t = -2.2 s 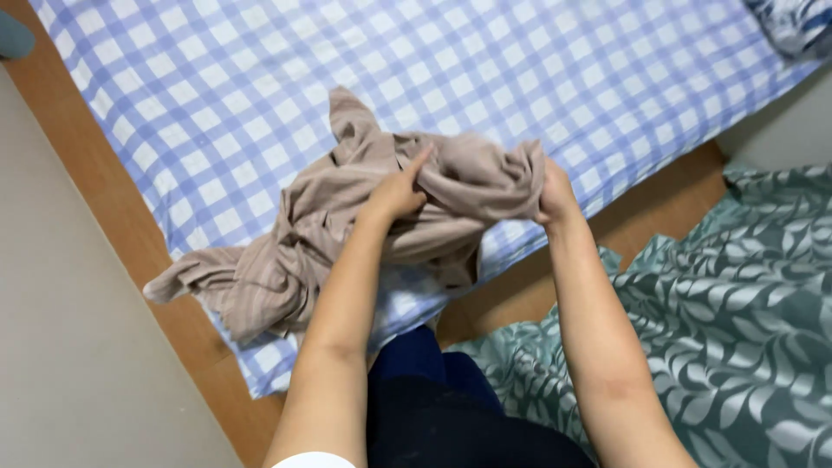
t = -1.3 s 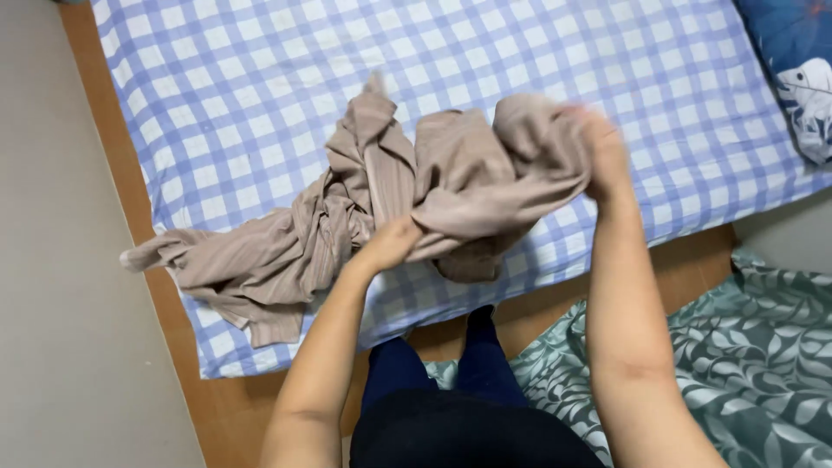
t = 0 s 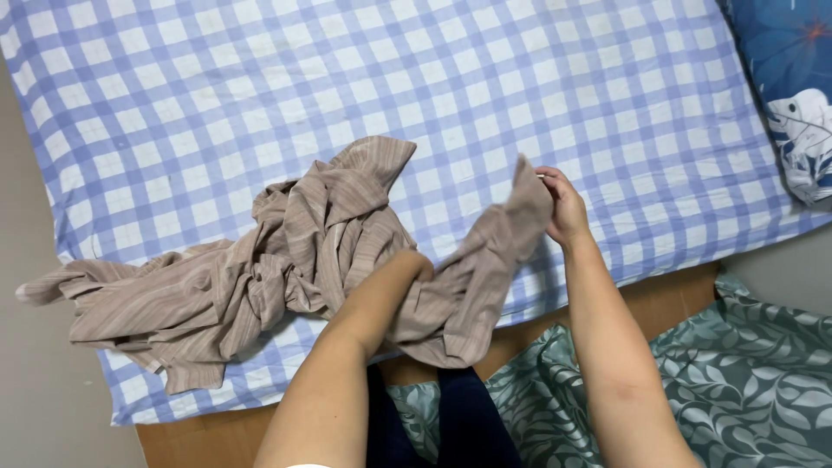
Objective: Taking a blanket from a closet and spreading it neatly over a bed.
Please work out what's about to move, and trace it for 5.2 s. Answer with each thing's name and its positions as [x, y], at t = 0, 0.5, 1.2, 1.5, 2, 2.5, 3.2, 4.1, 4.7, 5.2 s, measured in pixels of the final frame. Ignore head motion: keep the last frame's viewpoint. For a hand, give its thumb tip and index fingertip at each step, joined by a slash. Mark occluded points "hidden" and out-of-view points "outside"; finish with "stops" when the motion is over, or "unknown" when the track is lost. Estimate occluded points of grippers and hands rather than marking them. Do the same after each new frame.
beige striped blanket: [318, 254] [374, 205] [418, 173] [415, 174] [437, 173] [438, 150] [445, 144] [466, 79] [448, 128] [418, 143]
left hand: [439, 271]/[440, 265] [526, 50]/[526, 43] [532, 187]/[525, 172] [563, 201]/[545, 189] [537, 219]/[535, 212] [559, 102]/[550, 107] [481, 19]/[473, 23] [505, 168]/[506, 167] [531, 265]/[529, 259] [452, 221]/[452, 216]
right hand: [549, 179]/[536, 171] [683, 172]/[645, 175] [579, 195]/[574, 189] [576, 212]/[573, 216] [684, 261]/[725, 247] [599, 116]/[594, 112] [586, 94]/[582, 96] [572, 173]/[571, 160] [594, 238]/[600, 229] [477, 232]/[470, 233]

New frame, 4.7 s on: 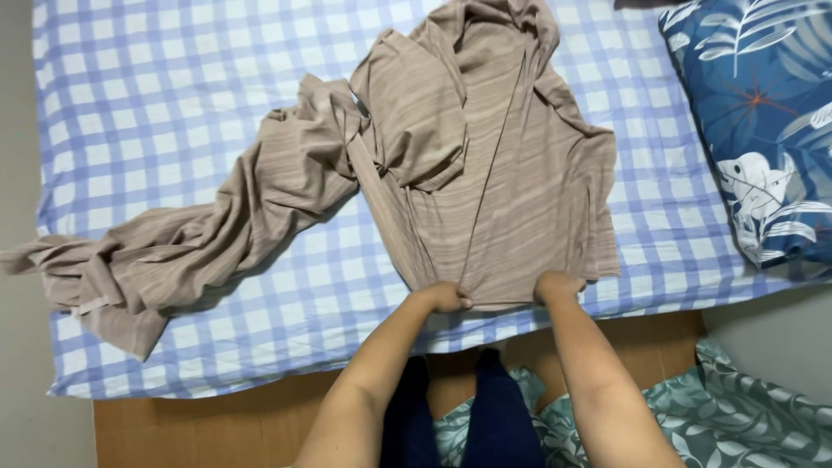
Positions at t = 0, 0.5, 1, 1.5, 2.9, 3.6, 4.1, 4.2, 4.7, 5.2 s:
beige striped blanket: [397, 162] [345, 172] [304, 194] [276, 171] [140, 212] [39, 218] outside [2, 215] [183, 199] [182, 177]
left hand: [468, 305]/[470, 299] [366, 250]/[370, 245] [275, 265]/[280, 258] [202, 234]/[202, 216] [17, 307]/[23, 300] outside outside outside [34, 135]/[48, 140] [79, 114]/[88, 122]
right hand: [539, 286]/[547, 278] [416, 265]/[410, 266] [341, 264]/[336, 259] [231, 271]/[227, 264] [147, 338]/[167, 330] [23, 282]/[37, 274] outside/[10, 256] [15, 250]/[33, 244] [138, 204]/[149, 208] [132, 169]/[143, 167]

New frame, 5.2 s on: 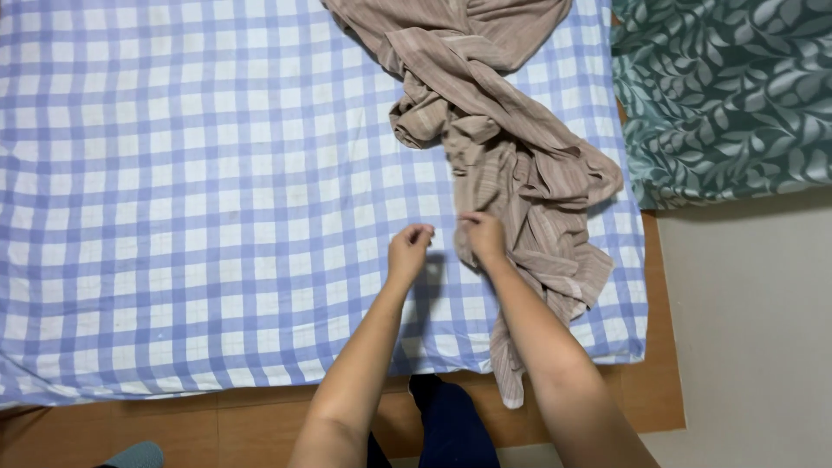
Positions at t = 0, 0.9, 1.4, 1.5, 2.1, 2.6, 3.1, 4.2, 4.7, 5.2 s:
beige striped blanket: [501, 130] [357, 217] [350, 196] [354, 184] [397, 186] [449, 182] [478, 199] [456, 201] [456, 201] [459, 167]
left hand: [429, 228]/[432, 232] [263, 254]/[263, 239] [342, 176]/[339, 170] [367, 178]/[369, 177] [481, 314]/[465, 317] [532, 225]/[538, 191] [610, 241]/[614, 228] [440, 276]/[439, 278] [399, 267]/[401, 264] [434, 263]/[433, 262]
right hand: [465, 221]/[461, 215] [361, 300]/[359, 287] [386, 210]/[395, 193] [404, 194]/[408, 187] [450, 233]/[453, 236] [631, 258]/[630, 255] [626, 239]/[630, 226] [487, 288]/[484, 282] [485, 270]/[486, 259] [564, 277]/[560, 259]

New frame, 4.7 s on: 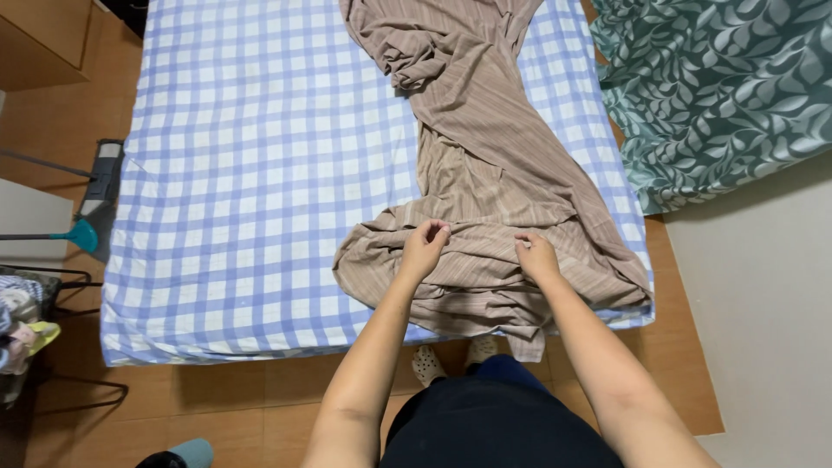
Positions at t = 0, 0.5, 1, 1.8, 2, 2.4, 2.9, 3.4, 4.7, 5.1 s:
beige striped blanket: [481, 162] [491, 153] [482, 139] [378, 173] [374, 172] [321, 191] [242, 199] [223, 206] [281, 193] [299, 182]
left hand: [446, 228]/[447, 229] [474, 232]/[472, 233] [474, 209]/[473, 225] [291, 185]/[298, 181] [285, 192]/[294, 189] [259, 172]/[266, 173] [160, 159]/[165, 162] [202, 224]/[205, 218] [298, 262]/[302, 264] [439, 240]/[433, 246]
right hand: [517, 243]/[517, 235] [588, 254]/[583, 240] [504, 217]/[502, 212] [437, 289]/[442, 283] [400, 294]/[406, 281] [297, 287]/[306, 279] [175, 283]/[189, 282] [221, 270]/[235, 273] [496, 272]/[504, 264] [403, 277]/[415, 270]

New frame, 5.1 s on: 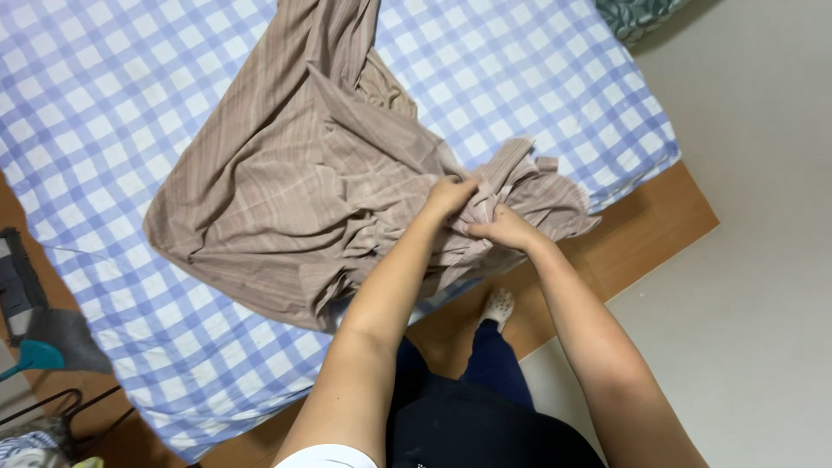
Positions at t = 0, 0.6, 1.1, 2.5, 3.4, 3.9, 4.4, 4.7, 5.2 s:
beige striped blanket: [331, 175] [558, 100] [620, 14] outside outside outside outside outside outside
left hand: [473, 171]/[464, 181] [635, 201]/[641, 198] [625, 142]/[638, 137] outside outside outside outside outside outside
right hand: [470, 225]/[471, 213] [556, 136]/[543, 148] outside/[622, 9] outside outside outside outside outside outside

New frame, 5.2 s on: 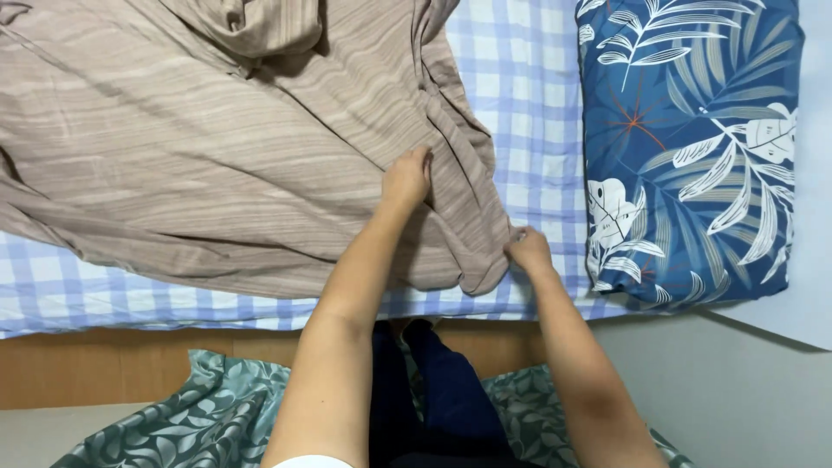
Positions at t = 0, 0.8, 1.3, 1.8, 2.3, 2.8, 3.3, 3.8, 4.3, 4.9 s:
beige striped blanket: [254, 137] [401, 110] [547, 159] [462, 168] [398, 217] [280, 248] [280, 248] [149, 146] [112, 160] [33, 186]
left hand: [428, 157]/[427, 148] [568, 91]/[577, 75] [478, 221]/[471, 219] [442, 241]/[439, 232] [421, 311]/[416, 317] [294, 294]/[299, 296] [259, 289]/[261, 284] [156, 214]/[165, 202] [132, 294]/[143, 287] [53, 246]/[65, 240]
right hand: [505, 245]/[518, 230] [569, 225]/[560, 223] [523, 260]/[521, 243] [527, 235]/[526, 233] [489, 314]/[491, 320] [401, 305]/[396, 300] [385, 297]/[383, 293] [241, 260]/[245, 245] [243, 300]/[255, 300] [116, 296]/[121, 294]

